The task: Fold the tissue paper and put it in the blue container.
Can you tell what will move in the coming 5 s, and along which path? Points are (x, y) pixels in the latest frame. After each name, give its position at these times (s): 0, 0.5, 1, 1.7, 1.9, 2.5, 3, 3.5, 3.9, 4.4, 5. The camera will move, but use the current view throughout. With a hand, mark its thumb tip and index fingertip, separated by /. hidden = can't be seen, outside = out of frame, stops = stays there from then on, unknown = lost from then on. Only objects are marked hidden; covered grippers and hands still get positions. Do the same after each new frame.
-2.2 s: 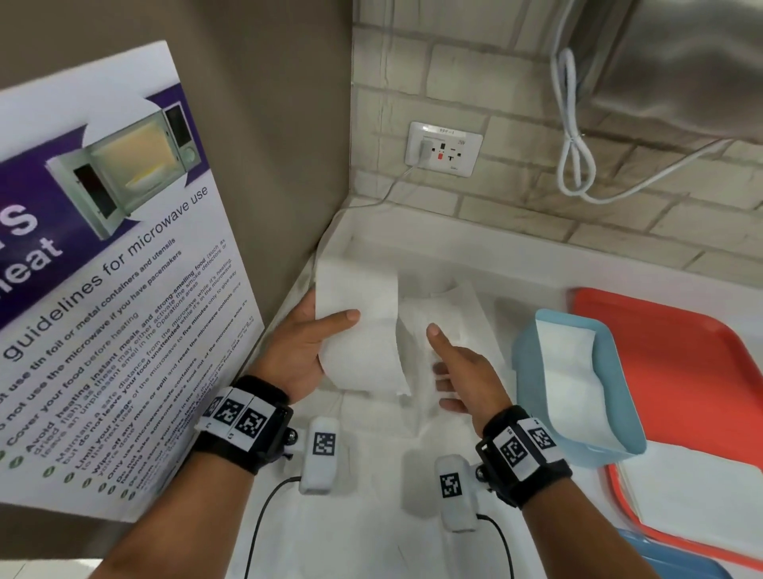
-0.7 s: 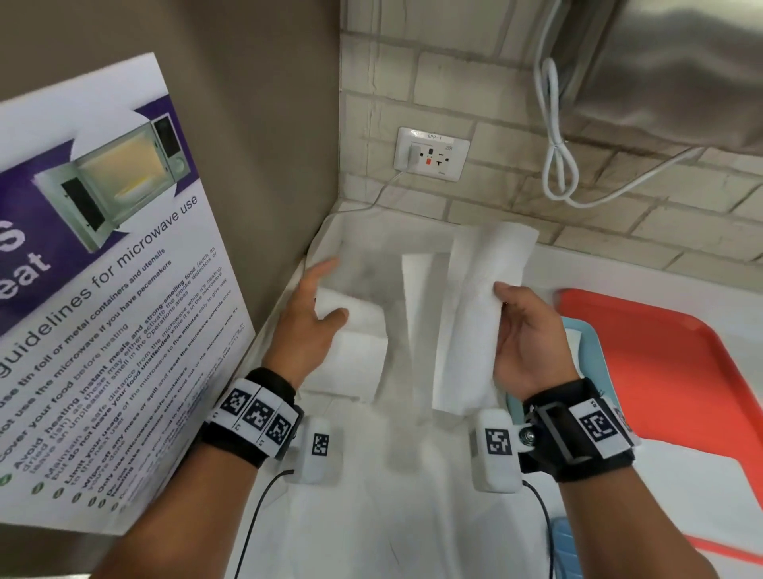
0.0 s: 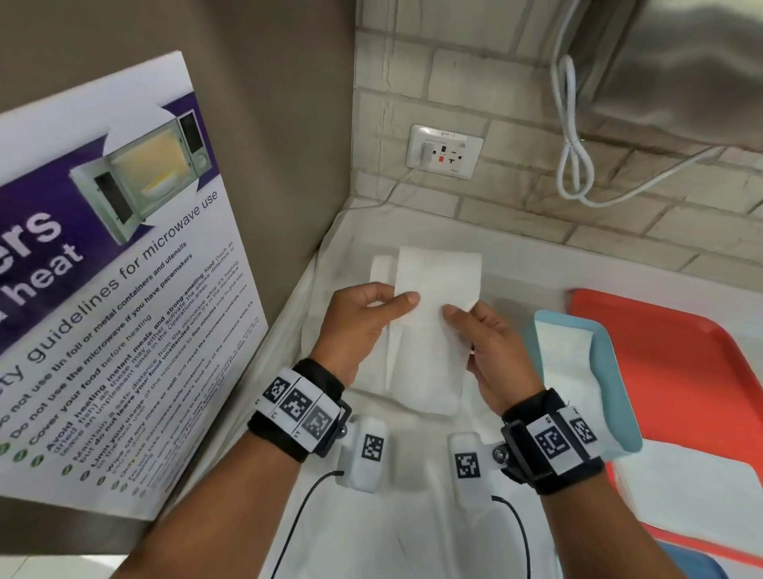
stack of folded white tissues: (379, 328) (412, 328) (357, 308) (350, 314) (364, 317) (411, 343) (399, 332) (398, 331) (409, 326) (358, 307) (337, 286)
white tissue sheet: hidden hidden hidden (428, 368) (444, 357) hidden hidden hidden hidden hidden hidden
left hand: (423, 295)/(407, 303) (410, 301)/(401, 288) (347, 287)/(346, 220) (333, 304)/(356, 288) (345, 307)/(367, 283) (388, 285)/(403, 288) (382, 294)/(376, 274) (381, 282)/(376, 282) (406, 304)/(401, 296) (353, 291)/(354, 281) (329, 271)/(332, 269)
right hand: (445, 305)/(439, 308) (421, 314)/(428, 305) (449, 323)/(456, 323) (440, 348)/(461, 360) (453, 308)/(457, 317) (446, 284)/(448, 296) (404, 318)/(407, 297) (412, 305)/(409, 297) (418, 298)/(422, 288) (447, 351)/(450, 354) (390, 381)/(414, 357)

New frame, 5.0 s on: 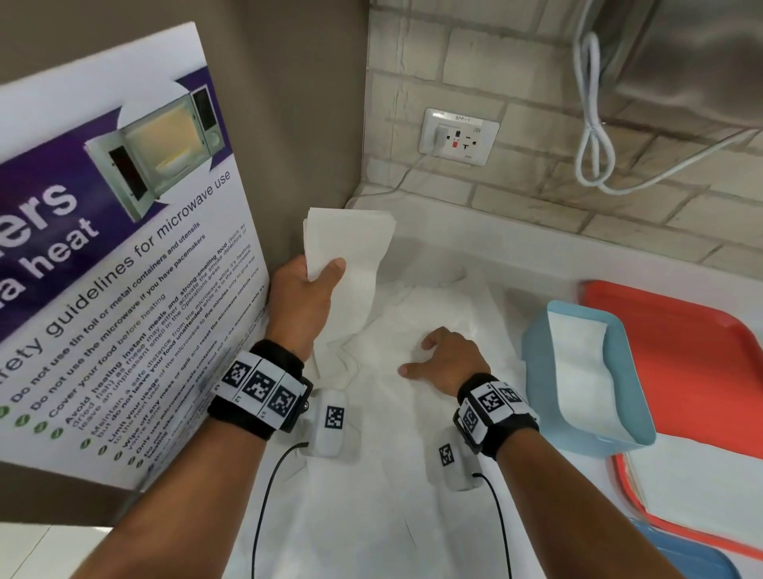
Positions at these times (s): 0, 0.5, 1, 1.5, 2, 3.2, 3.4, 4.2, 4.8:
stack of folded white tissues: (348, 272) (349, 278) (356, 302) (409, 337) (409, 330) (356, 272) (347, 273) (352, 280) (373, 301)
white tissue sheet: hidden (400, 368) (423, 308) hidden hidden hidden hidden hidden hidden
white tissue sheet: hidden hidden hidden hidden hidden hidden hidden (381, 373) (419, 315)
left hand: (341, 257)/(343, 254) (338, 265)/(340, 257) (374, 286)/(373, 271) (381, 281)/(395, 280) (396, 288)/(399, 278) (337, 248)/(340, 239) (332, 248)/(335, 243) (338, 251)/(340, 251) (381, 270)/(385, 260)
right hand: (399, 369)/(423, 345) (400, 354)/(423, 359) (443, 279)/(433, 263) (420, 290)/(443, 284) (424, 281)/(436, 291) (424, 368)/(425, 358) (375, 393)/(376, 369) (391, 363)/(396, 353) (442, 263)/(445, 273)

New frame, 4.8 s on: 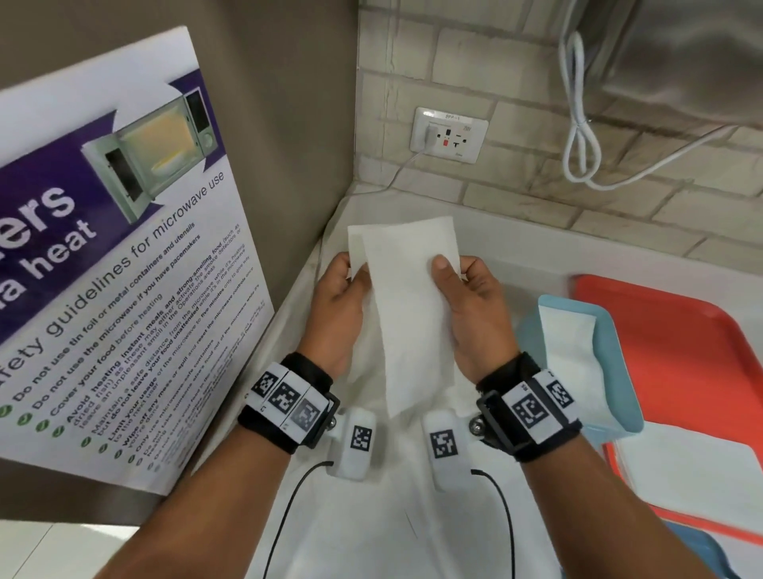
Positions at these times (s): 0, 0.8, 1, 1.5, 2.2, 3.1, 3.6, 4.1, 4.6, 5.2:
stack of folded white tissues: (367, 298) (398, 310) (397, 313) (357, 279) (341, 283) (362, 283) (398, 340) (412, 320) (410, 316) (395, 299)
white tissue sheet: hidden hidden hidden hidden (403, 389) (464, 330) (419, 361) hidden hidden hidden
left hand: (375, 267)/(378, 258) (386, 278)/(383, 262) (381, 280)/(379, 262) (343, 239)/(335, 227) (324, 249)/(319, 234) (347, 259)/(328, 226) (403, 293)/(418, 311) (406, 274)/(402, 273) (403, 272)/(379, 238) (388, 272)/(387, 254)
right hand: (434, 260)/(437, 269) (416, 268)/(434, 286) (433, 268)/(444, 273) (404, 358)/(411, 361) (417, 359)/(413, 353) (477, 252)/(487, 274) (417, 295)/(415, 289) (460, 274)/(458, 262) (428, 290)/(426, 269) (404, 314)/(414, 300)

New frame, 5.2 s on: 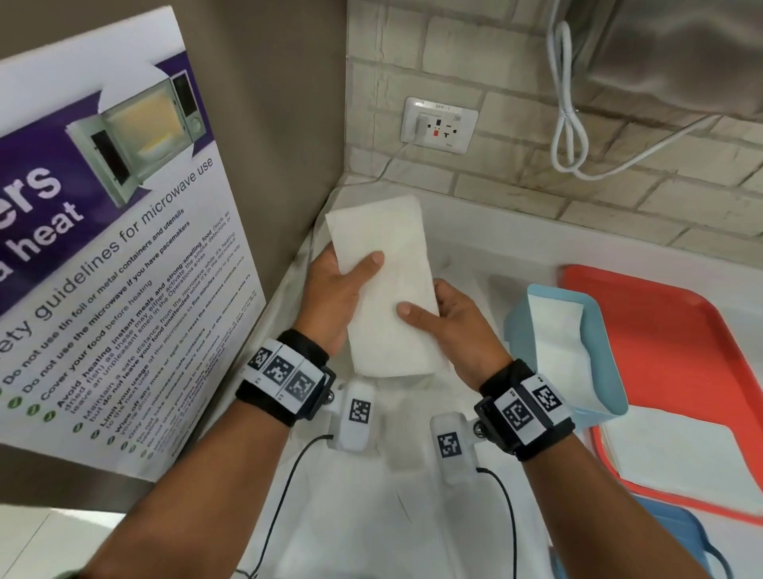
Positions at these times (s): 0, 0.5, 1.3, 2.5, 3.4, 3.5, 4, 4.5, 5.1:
stack of folded white tissues: (386, 288) (352, 235) (341, 267) (397, 311) (400, 304) (393, 295) (409, 325) (402, 334) (404, 336)
white tissue sheet: hidden hidden (388, 371) (404, 311) hidden hidden hidden hidden hidden
left hand: (379, 260)/(378, 244) (348, 222)/(338, 207) (332, 242)/(322, 228) (382, 266)/(389, 263) (388, 272)/(379, 257) (375, 266)/(370, 248) (361, 321)/(359, 297) (374, 334)/(357, 319) (377, 333)/(362, 320)
right hand: (395, 302)/(406, 289) (429, 340)/(434, 334) (397, 369)/(393, 336) (431, 249)/(447, 270) (421, 264)/(440, 252) (404, 293)/(425, 263) (454, 336)/(457, 324) (444, 347)/(446, 337) (458, 340)/(446, 328)

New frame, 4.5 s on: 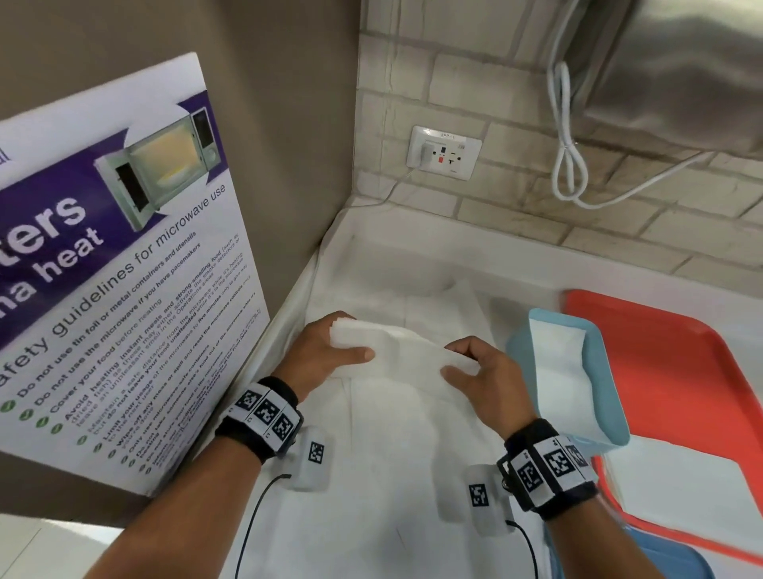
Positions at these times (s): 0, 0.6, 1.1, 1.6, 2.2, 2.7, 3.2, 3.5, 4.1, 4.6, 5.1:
stack of folded white tissues: (402, 355) (404, 357) (412, 353) (528, 361) (579, 365) (571, 379) (577, 386) (579, 379) (582, 377) (562, 376) (562, 376)
left hand: (374, 354)/(358, 338) (377, 353)/(364, 339) (392, 349)/(377, 332) (499, 322)/(508, 288) (567, 309)/(579, 287) (553, 331)/(564, 332) (575, 355)/(568, 340) (569, 402)/(566, 361) (590, 363)/(583, 344) (391, 332)/(392, 337) (367, 376)/(364, 381)
right hand: (444, 369)/(445, 360) (458, 363)/(447, 350) (456, 366)/(450, 354) (554, 375)/(549, 371) (577, 396)/(594, 374) (579, 410)/(581, 398) (590, 388)/(603, 395) (547, 441)/(562, 425) (551, 434)/(549, 409) (454, 433)/(454, 411) (406, 386)/(415, 364)

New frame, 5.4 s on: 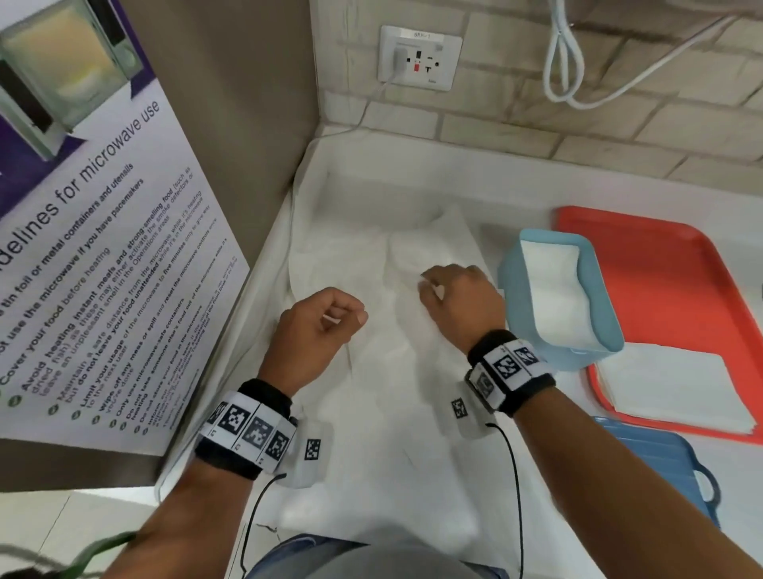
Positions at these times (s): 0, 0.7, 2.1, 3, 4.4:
thin stack of folded white tissues: hidden (364, 291) (351, 265) (382, 276) (318, 244)
white tissue sheet: hidden hidden (406, 348) (394, 273) hidden
left hand: (363, 313)/(361, 310) (360, 261)/(362, 249) (338, 257)/(346, 246) (347, 223)/(375, 222) (306, 222)/(308, 212)
right hand: (424, 280)/(425, 281) (447, 274)/(443, 272) (409, 300)/(406, 298) (422, 212)/(432, 242) (390, 334)/(401, 289)

